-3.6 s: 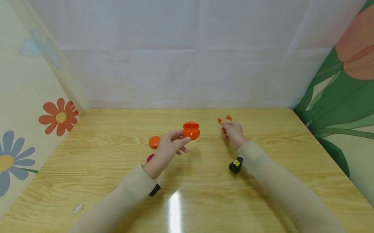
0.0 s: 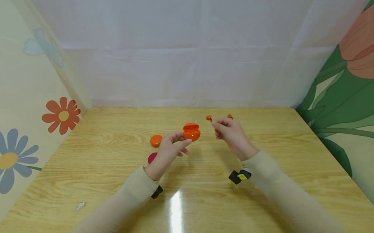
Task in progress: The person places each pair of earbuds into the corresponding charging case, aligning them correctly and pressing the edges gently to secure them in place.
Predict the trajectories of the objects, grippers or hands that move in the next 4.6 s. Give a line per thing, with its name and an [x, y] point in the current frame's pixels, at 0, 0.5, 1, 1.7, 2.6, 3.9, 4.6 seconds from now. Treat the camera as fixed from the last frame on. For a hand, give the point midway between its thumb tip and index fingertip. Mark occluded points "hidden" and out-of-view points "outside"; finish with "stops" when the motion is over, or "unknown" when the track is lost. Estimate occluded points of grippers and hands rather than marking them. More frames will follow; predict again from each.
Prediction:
orange earbud: [209, 118] [201, 122] [194, 125] [195, 123] [189, 128] [188, 130] [187, 131]
right hand: [215, 124] [207, 128] [200, 131] [198, 132] [194, 134] [193, 131] [196, 130]

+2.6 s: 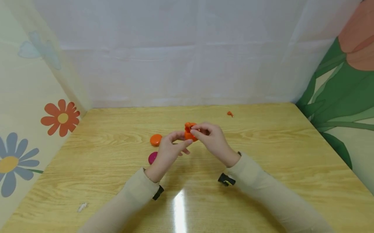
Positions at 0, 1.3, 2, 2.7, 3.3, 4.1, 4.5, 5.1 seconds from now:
right hand: [194, 132] [192, 129] [196, 128] [214, 123] [226, 121] [234, 121] [239, 119] [239, 119]

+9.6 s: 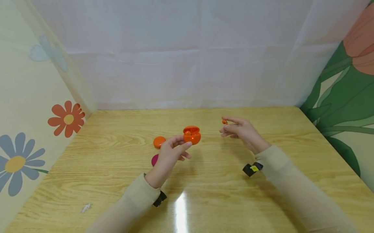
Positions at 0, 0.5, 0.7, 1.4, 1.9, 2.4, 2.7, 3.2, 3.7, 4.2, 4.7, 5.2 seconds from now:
orange charging case: [192, 135] [191, 135] [192, 135] [193, 135] [195, 135] [196, 135] [195, 136] [195, 134] [194, 132] [195, 133] [193, 134] [183, 128]
orange earbud: [224, 122] [225, 124] [224, 122] [219, 124] [211, 125] [204, 126] [201, 128] [198, 132] [198, 131] [199, 131] hidden hidden
left hand: [193, 141] [193, 141] [193, 141] [194, 141] [196, 142] [197, 141] [197, 141] [196, 140] [195, 139] [195, 138] [193, 137] [183, 131]
right hand: [227, 121] [226, 123] [226, 121] [220, 124] [212, 126] [206, 127] [203, 129] [203, 130] [203, 126] [202, 128] [201, 129] [189, 127]

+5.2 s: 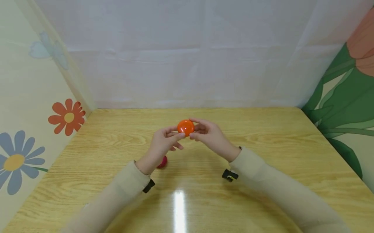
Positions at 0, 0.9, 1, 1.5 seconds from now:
orange charging case: [186, 127] [171, 122] [169, 123] [165, 123]
left hand: [185, 131] [169, 126] [169, 126] [163, 127]
right hand: [192, 127] [177, 121] [176, 122] [170, 122]

